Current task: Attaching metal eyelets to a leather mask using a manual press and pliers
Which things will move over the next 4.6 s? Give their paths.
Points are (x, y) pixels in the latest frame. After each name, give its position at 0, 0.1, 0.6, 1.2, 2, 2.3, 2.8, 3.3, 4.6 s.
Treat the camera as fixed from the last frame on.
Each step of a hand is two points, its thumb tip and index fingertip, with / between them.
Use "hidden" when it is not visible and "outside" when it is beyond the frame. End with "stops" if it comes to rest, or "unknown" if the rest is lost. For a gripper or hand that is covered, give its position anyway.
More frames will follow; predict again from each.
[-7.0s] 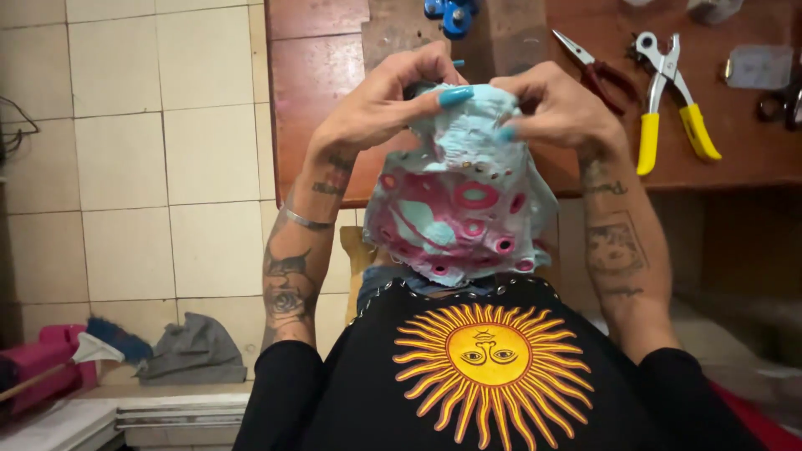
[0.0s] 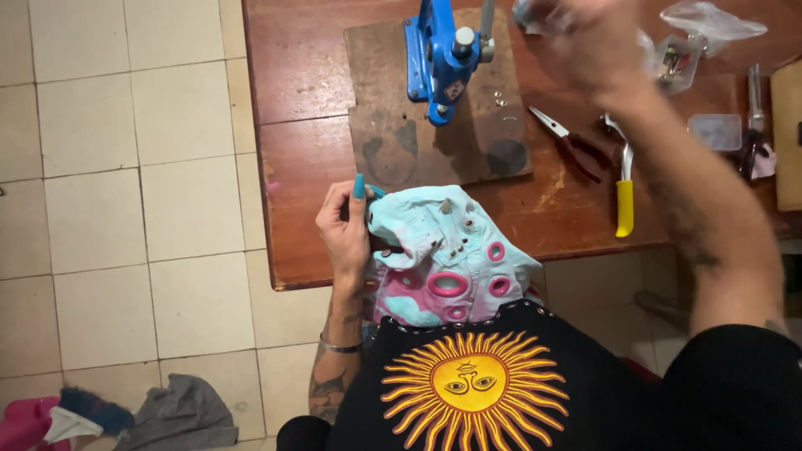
red-handled needle-nose pliers: (568, 139) (568, 139) (568, 139) (568, 139) (568, 139) (568, 139) (568, 139) (568, 139) (479, 268)
left hand: (359, 184)/(371, 194) (358, 185)/(372, 195) (358, 186)/(372, 196) (430, 219)/(420, 206) (338, 224)/(335, 222) (324, 254)/(323, 249) (306, 268)/(308, 257) (294, 261)/(293, 251) (406, 239)/(411, 226)
right hand: (509, 34)/(508, 29) (510, 45)/(515, 65) (493, 77)/(476, 79) (486, 156)/(480, 160) (566, 158)/(578, 122) (724, 195)/(707, 132) (582, 172)/(602, 149) (670, 160)/(694, 150) (492, 283)/(501, 270)

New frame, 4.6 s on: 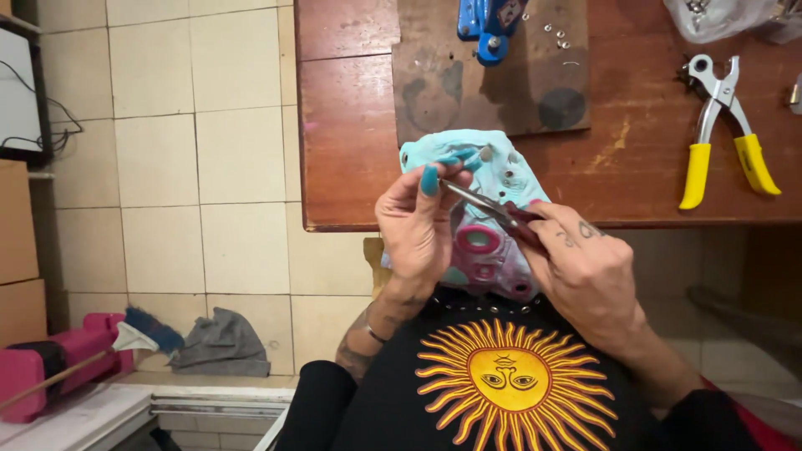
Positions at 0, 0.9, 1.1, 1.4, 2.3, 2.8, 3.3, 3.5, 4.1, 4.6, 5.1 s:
red-handled needle-nose pliers: (506, 215) (515, 232) (515, 221) (517, 220) (529, 212) (531, 214) (531, 209) (530, 208) (531, 209) (533, 210) (528, 220)
small silver eyelet: (442, 180) (446, 181) (447, 181) (448, 182) (458, 173) (454, 177) (454, 170) (455, 170) (459, 172) (463, 173) (473, 176)
left hand: (432, 180)/(439, 168) (442, 195)/(448, 190) (435, 185)/(434, 174) (436, 182)/(425, 163) (446, 182)/(439, 159) (441, 182)/(437, 159) (441, 177)/(435, 157) (441, 175)/(435, 157) (448, 174)/(440, 156) (453, 174)/(445, 156) (460, 168)/(452, 148)
right hand: (521, 237)/(532, 225) (517, 249)/(541, 243) (528, 246)/(533, 228) (527, 244)/(542, 229) (537, 233)/(557, 222) (544, 228)/(561, 224) (549, 214)/(566, 228) (552, 211)/(568, 228) (544, 213)/(565, 235) (539, 216)/(563, 225) (534, 232)/(549, 233)

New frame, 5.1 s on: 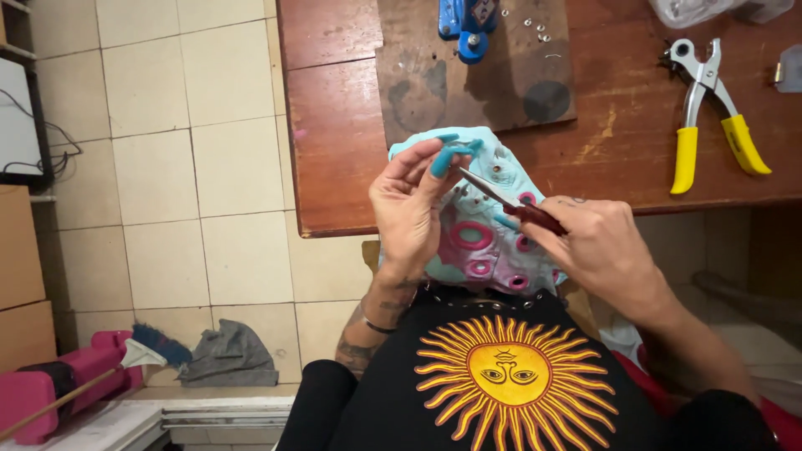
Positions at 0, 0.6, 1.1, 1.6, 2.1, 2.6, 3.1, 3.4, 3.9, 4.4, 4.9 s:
light blue and pink mask with eyelets: (472, 210) (472, 210) (472, 210) (467, 214) (454, 229) (453, 227) (460, 226) (467, 216) (482, 220) (474, 209) (476, 195)
red-handled needle-nose pliers: (518, 209) (517, 212) (518, 212) (591, 137) (544, 121) (544, 128) (544, 135) (558, 144) (560, 156) (639, 104) (625, 92)
small silver eyelet: (460, 169) (457, 173) (458, 174) (517, 112) hidden hidden hidden hidden hidden hidden hidden
left hand: (446, 162)/(438, 142) (449, 165)/(446, 147) (451, 167)/(449, 145) (438, 143)/(433, 134) (474, 149)/(466, 150) (493, 128)/(483, 130) (490, 124)/(479, 130) (449, 136)/(446, 116) (467, 186)/(473, 176) (452, 175)/(453, 161) (460, 131)/(465, 117)
right hand: (524, 221)/(539, 220) (528, 232)/(546, 230) (523, 231)/(527, 213) (586, 152)/(619, 147) (554, 91)/(570, 102) (540, 112)/(560, 117) (536, 135)/(556, 128) (547, 159)/(549, 144) (554, 169)/(541, 156) (626, 127)/(659, 127) (538, 102)/(549, 88)

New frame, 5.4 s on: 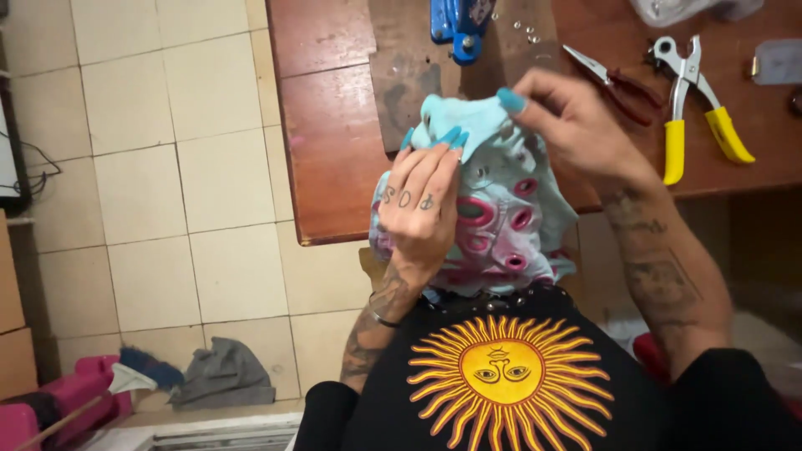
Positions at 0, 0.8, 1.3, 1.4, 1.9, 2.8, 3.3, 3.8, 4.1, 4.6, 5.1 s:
light blue and pink mask with eyelets: (476, 200) (484, 186) (480, 186) (480, 187) (473, 188) (474, 226) (471, 227) (466, 232) (467, 234) (457, 233) (448, 234)
left hand: (454, 167)/(458, 154) (464, 149)/(469, 139) (461, 149)/(468, 141) (461, 149)/(468, 141) (464, 152)/(469, 141) (519, 179)/(518, 177) (521, 184)/(520, 180) (522, 187)/(523, 182) (519, 191)/(519, 188) (510, 192)/(508, 190) (502, 197)/(499, 196)
right hand: (502, 111)/(502, 119) (531, 28)/(566, 23) (556, 18)/(571, 26) (552, 18)/(574, 28) (562, 18)/(575, 19) (536, 160)/(528, 171) (532, 161)/(523, 166) (536, 165)/(524, 169) (537, 169)/(521, 175) (539, 172)/(516, 181) (527, 176)/(499, 183)

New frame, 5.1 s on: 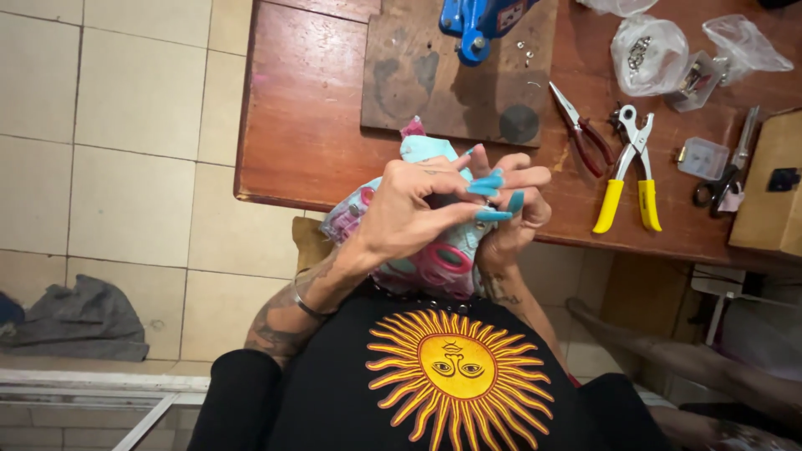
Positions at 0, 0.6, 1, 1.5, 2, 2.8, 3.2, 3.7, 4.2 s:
light blue and pink mask with eyelets: (422, 231) (468, 228) (466, 229) (450, 201) (449, 169) (456, 153) (454, 158) stops
left hand: (486, 209)/(483, 207) (481, 220)/(484, 210) (493, 145)/(517, 126) (473, 103)/(471, 99) (464, 34)/(456, 42) outside (467, 80)/(457, 82) (458, 60)/(452, 72) (458, 73)/(450, 78)
right hand: (515, 195)/(482, 193) (511, 189)/(504, 179) (538, 143)/(533, 163) (511, 82)/(509, 103) (519, 28)/(508, 45) (527, 10)/(521, 8) (523, 15)/(554, 2) (513, 35)/(520, 26) (515, 23)/(521, 37)

